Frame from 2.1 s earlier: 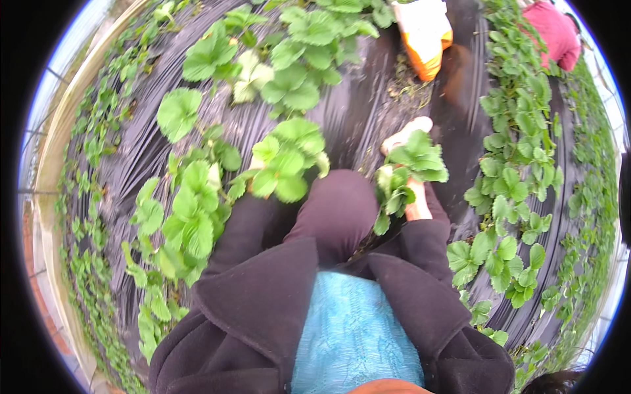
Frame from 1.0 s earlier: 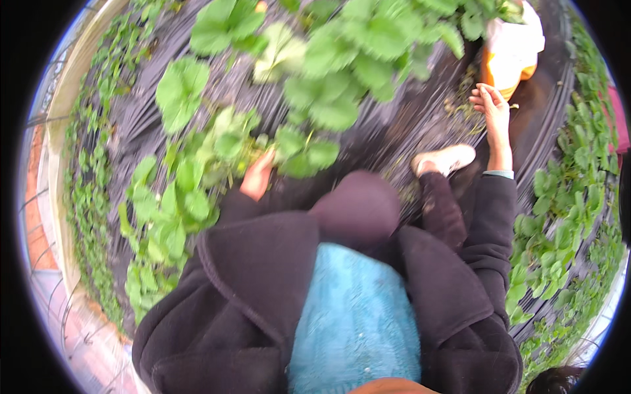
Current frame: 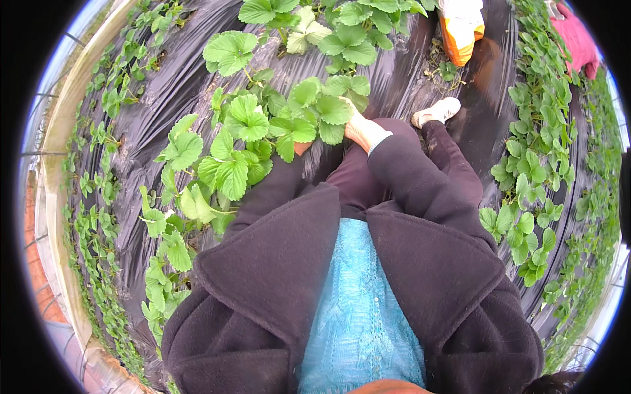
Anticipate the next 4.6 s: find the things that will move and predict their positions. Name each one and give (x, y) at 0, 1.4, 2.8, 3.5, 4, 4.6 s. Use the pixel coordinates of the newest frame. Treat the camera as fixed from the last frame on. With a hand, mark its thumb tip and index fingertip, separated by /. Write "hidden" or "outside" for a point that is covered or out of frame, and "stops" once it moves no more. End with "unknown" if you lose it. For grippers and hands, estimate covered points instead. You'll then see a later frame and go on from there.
right hand: (334, 95)/(322, 94) (312, 83)/(303, 90) unknown

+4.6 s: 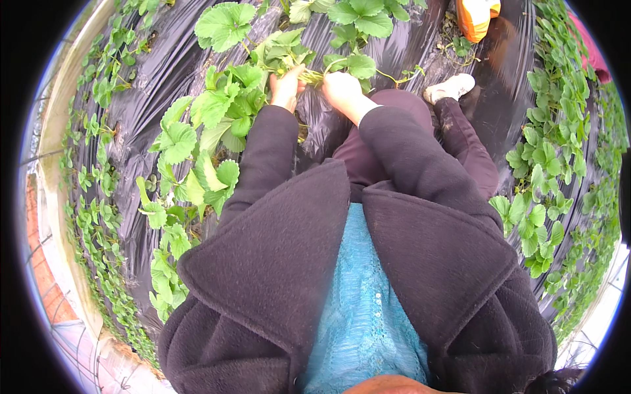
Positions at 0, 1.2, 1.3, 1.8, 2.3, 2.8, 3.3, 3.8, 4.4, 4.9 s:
bunch of thin strawberry runners: (386, 76) (395, 80) (395, 80) (393, 79) (388, 76) (387, 78) (388, 78) (397, 85) (393, 83) (463, 59)
left hand: (302, 66)/(294, 69) (297, 75)/(293, 68) (297, 76)/(293, 69) (302, 84)/(307, 78) (313, 87)/(312, 75) (314, 88)/(313, 72) (314, 84)/(313, 76) (295, 84)/(298, 81) (291, 107)/(291, 105) (425, 89)/(429, 90)
right hand: (324, 89)/(331, 85) (330, 70)/(328, 70) (329, 71)/(327, 71) (328, 77)/(322, 72) (324, 79)/(321, 76) (332, 62)/(321, 65) (330, 62)/(324, 65) (342, 55)/(338, 61) (341, 50)/(334, 53) (465, 45)/(450, 42)

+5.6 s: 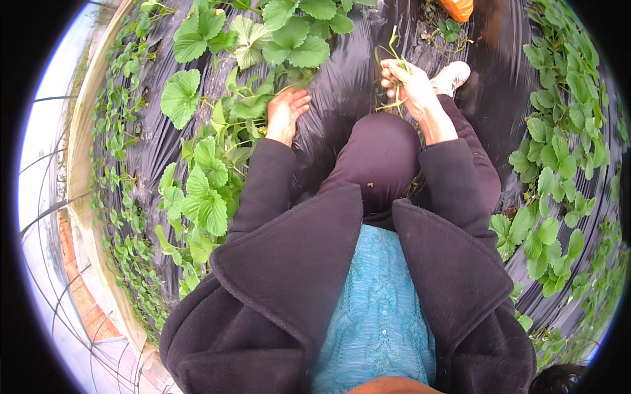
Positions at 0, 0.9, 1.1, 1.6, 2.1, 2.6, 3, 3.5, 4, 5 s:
bunch of thin strawberry runners: (396, 74) (368, 78) (365, 74) (362, 82) (349, 80) (329, 88) (331, 98) (375, 66) (346, 66) (352, 58)
left hand: (290, 93)/(294, 89) (312, 75)/(311, 70) (305, 78)/(299, 71) (289, 90)/(289, 80) (305, 83)/(303, 77) (301, 79)/(298, 74) (303, 83)/(301, 80) (322, 75)/(312, 61) (303, 64)/(304, 69) (298, 61)/(306, 69)
right hand: (392, 65)/(383, 66) (321, 80)/(320, 73) (329, 85)/(329, 81) (341, 100)/(337, 94) (322, 92)/(322, 99) (314, 71)/(318, 78) (309, 87)/(307, 88) (358, 56)/(358, 62) (338, 61)/(329, 63) (326, 74)/(324, 69)

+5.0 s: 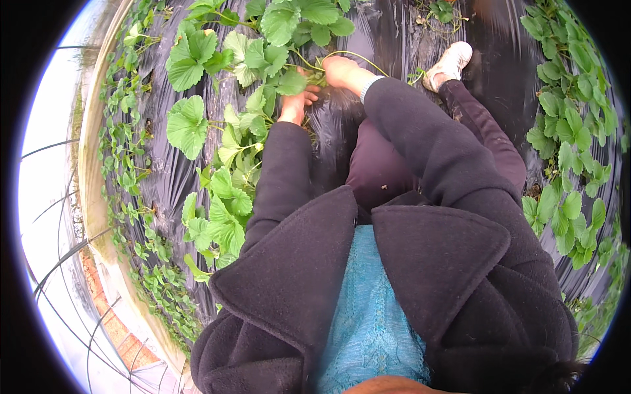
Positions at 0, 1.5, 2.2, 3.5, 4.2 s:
bunch of thin strawberry runners: (353, 55) (371, 52) outside outside outside
left hand: (300, 68)/(309, 75) (305, 70)/(313, 77) (305, 72)/(313, 76) (282, 64)/(285, 61) (313, 70)/(307, 65)
right hand: (331, 77)/(328, 72) (334, 64)/(338, 64) outside (310, 98)/(309, 66) (320, 43)/(320, 42)

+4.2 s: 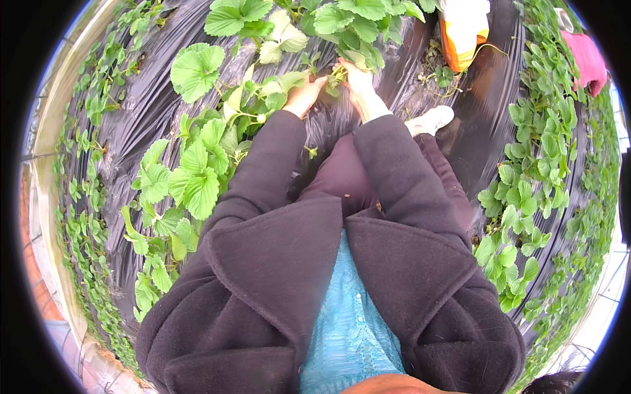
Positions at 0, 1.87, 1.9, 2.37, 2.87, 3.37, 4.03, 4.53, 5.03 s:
left hand: (323, 78)/(319, 72) (320, 109)/(323, 104) (320, 109)/(323, 104) (295, 83)/(298, 82) (309, 84)/(310, 89) (310, 92)/(307, 95) (322, 84)/(321, 75) (338, 53)/(332, 43) (325, 45)/(324, 42)
right hand: (343, 59)/(342, 57) (338, 57)/(338, 56) (338, 57)/(338, 56) (338, 56)/(336, 55) (336, 57)/(335, 55) (333, 57)/(332, 55) (301, 96)/(302, 69) (357, 56)/(359, 50) (347, 65)/(348, 61)

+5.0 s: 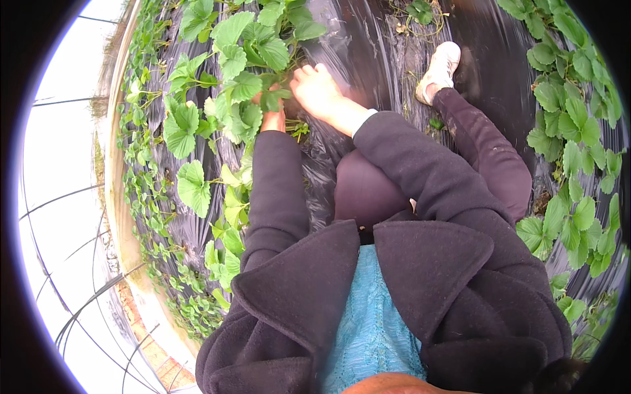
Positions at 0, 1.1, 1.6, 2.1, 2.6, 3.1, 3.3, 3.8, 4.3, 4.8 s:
strawberry leaf with long stalk: (309, 31) (309, 31) (309, 31) (309, 31) (309, 31) (309, 31) (309, 31) (309, 31) (309, 31) (328, 41)
pale green strawberry leaf sprig: (219, 116) (219, 116) (219, 116) (219, 116) (219, 116) (219, 116) (219, 116) (219, 116) (209, 87) (219, 104)
left hand: (277, 82)/(275, 80) (255, 87)/(252, 86) (266, 91)/(267, 85) (280, 87)/(279, 82) (268, 90)/(266, 87) (271, 87)/(265, 84) (273, 86)/(269, 83) (279, 89)/(276, 84) (234, 83)/(236, 82) (263, 71)/(261, 69)
right hand: (302, 91)/(301, 86) (280, 110)/(287, 96) (265, 126)/(265, 121) (280, 136)/(277, 130) (276, 131)/(277, 129) (281, 133)/(278, 131) (281, 133)/(278, 130) (276, 131)/(278, 127) (320, 50)/(313, 53) (311, 44)/(303, 53)

